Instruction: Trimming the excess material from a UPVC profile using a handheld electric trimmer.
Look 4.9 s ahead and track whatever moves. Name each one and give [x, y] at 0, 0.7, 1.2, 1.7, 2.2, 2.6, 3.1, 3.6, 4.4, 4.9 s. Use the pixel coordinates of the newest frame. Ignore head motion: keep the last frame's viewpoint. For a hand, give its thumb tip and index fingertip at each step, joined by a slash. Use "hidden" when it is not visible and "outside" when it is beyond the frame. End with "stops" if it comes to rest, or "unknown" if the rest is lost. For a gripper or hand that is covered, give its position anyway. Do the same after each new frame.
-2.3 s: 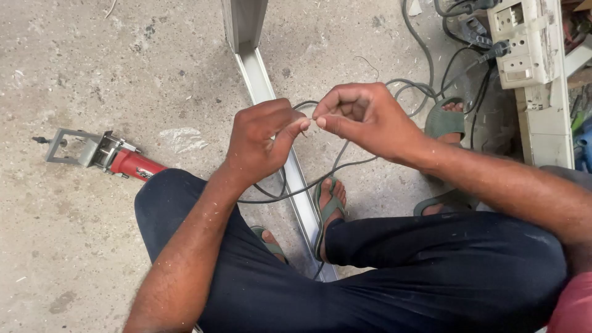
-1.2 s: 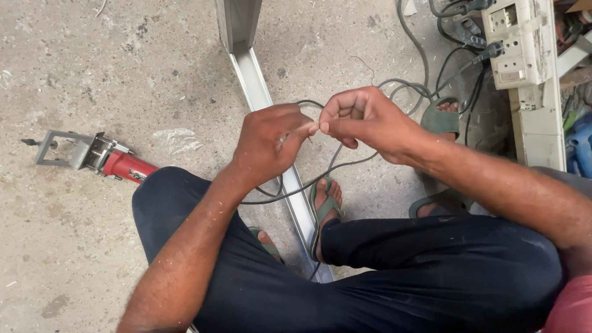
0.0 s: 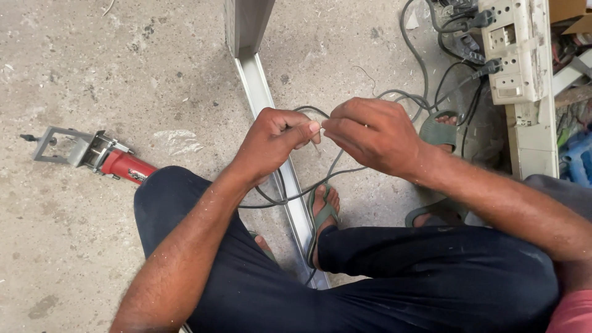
black trimmer power cord: [281, 178] [281, 177] [282, 172] [282, 189] [282, 187] [279, 186] [283, 176] [280, 186] [296, 189] [275, 189]
left hand: [318, 127]/[317, 144] [307, 109]/[311, 125] [309, 111]/[318, 125] [321, 121]/[320, 118] [323, 121]/[324, 123] [318, 116]/[317, 114] [322, 122]/[325, 130] [317, 114]/[316, 111] [321, 125]/[316, 116] [319, 118]/[321, 124]
right hand: [329, 137]/[327, 125] [330, 136]/[330, 112] [327, 137]/[326, 130] [332, 127]/[330, 121] [332, 128]/[334, 122] [333, 129]/[331, 107] [340, 134]/[333, 126] [331, 125]/[332, 107] [331, 124]/[328, 124] [330, 127]/[329, 121]

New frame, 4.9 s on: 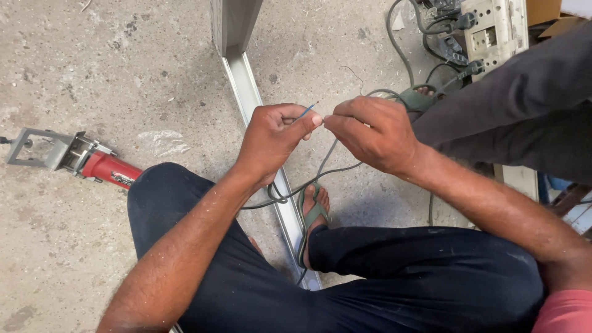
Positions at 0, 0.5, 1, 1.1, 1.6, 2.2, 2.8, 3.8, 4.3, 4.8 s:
red electric trimmer: [86, 162] [86, 162] [86, 162] [86, 162] [86, 162] [86, 162] [76, 182] [91, 136] [108, 152] [233, 148]
black trimmer power cord: [274, 189] [274, 186] [275, 187] [291, 191] [291, 148] [359, 147] [372, 164] [359, 163] [368, 170] [395, 161]
left hand: [319, 118]/[320, 124] [317, 115]/[315, 119] [322, 121]/[317, 118] [324, 120]/[319, 112] [299, 104]/[309, 84] [81, 144]/[68, 143] [104, 152]/[93, 155] [93, 170]/[85, 182] [129, 171]/[116, 180] [400, 126]/[396, 117]
right hand: [330, 127]/[330, 121] [330, 130]/[326, 110] [332, 127]/[332, 121] [333, 123]/[331, 122] [294, 160]/[292, 155] [408, 83]/[402, 82] [424, 138]/[424, 135] [416, 142]/[417, 139] [415, 145]/[418, 146] [410, 132]/[412, 135]

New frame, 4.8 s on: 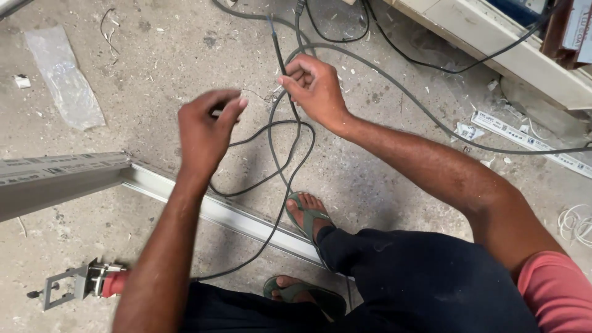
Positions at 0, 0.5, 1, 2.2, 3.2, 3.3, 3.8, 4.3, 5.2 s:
black trimmer power cord: [296, 116] [296, 104] [299, 100] [283, 95] [283, 99] [283, 98] [279, 99] [279, 94] [278, 102]
left hand: [244, 101]/[240, 93] [291, 13]/[290, 10] outside outside outside outside outside outside outside
right hand: [282, 79]/[286, 79] [289, 60]/[292, 59] [293, 20]/[295, 9] outside/[254, 7] outside outside outside outside outside

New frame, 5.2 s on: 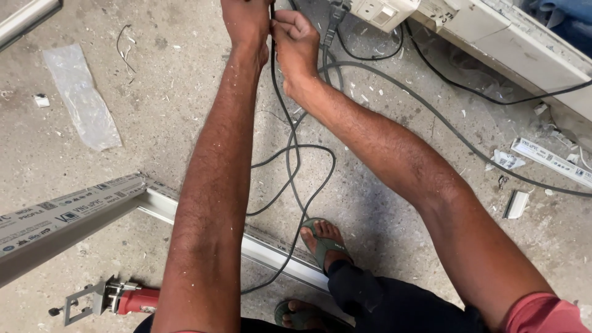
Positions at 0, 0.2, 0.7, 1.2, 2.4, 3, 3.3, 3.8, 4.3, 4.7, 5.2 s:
red electric trimmer: [118, 300] [118, 300] [118, 300] [113, 332] outside outside outside outside outside outside outside
black trimmer power cord: [290, 125] [295, 124] [297, 135] [285, 170] stops
left hand: outside [264, 11]/[270, 17] [290, 89]/[295, 81] [140, 287]/[138, 302] [124, 330]/[143, 315] [153, 318]/[167, 307] [156, 313]/[171, 305] [154, 312]/[166, 307] [154, 311]/[169, 301] [154, 314]/[164, 305] [156, 308]/[171, 297]
right hand: [275, 20]/[273, 14] [278, 24]/[280, 15] [268, 43]/[285, 17] [331, 138]/[331, 106] outside outside outside outside outside outside outside

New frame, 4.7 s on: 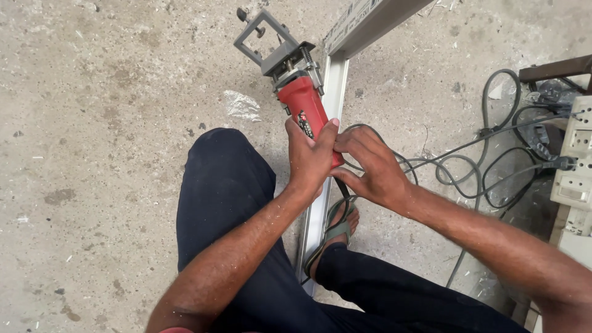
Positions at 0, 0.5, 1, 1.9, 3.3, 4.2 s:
red electric trimmer: [299, 97] [298, 99] [305, 99] [386, 108] [389, 113] [390, 105]
black trimmer power cord: [413, 167] [413, 167] [413, 167] [413, 167] [387, 164] [389, 162]
left hand: [333, 122]/[313, 118] [333, 120]/[313, 120] [337, 122]/[315, 119] [334, 120]/[326, 125] [331, 118]/[321, 118] [335, 122]/[322, 120]
right hand: [331, 178]/[332, 149] [332, 176]/[333, 147] [337, 177]/[339, 148] [330, 179]/[336, 153] [516, 114]/[508, 114] [518, 113]/[509, 113]

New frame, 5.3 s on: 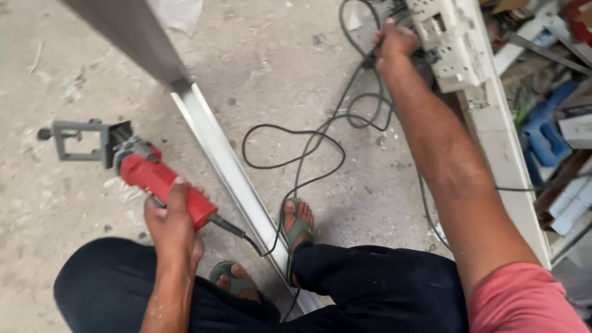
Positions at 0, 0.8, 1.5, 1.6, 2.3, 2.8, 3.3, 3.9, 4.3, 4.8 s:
red electric trimmer: [141, 171] [193, 171] [233, 173] [229, 179] [177, 195] [183, 209] [193, 191] [251, 186] [310, 167] [323, 167]
black trimmer power cord: [321, 134] [304, 162] stops
left hand: [180, 180]/[176, 178] [233, 183]/[220, 181] [247, 204]/[261, 194] [229, 200]/[253, 187] [190, 196]/[207, 179] [192, 208]/[219, 190] [192, 193]/[217, 174] [258, 196]/[276, 182] [257, 208]/[271, 203] [221, 142]/[221, 134]
right hand: [390, 19]/[387, 26] [231, 179]/[226, 170] [246, 202]/[242, 182] [240, 209]/[238, 181] [242, 239]/[212, 186] [244, 249]/[209, 207] [288, 255]/[272, 250] [273, 218]/[271, 174] [333, 183]/[342, 149] [356, 168]/[345, 151]

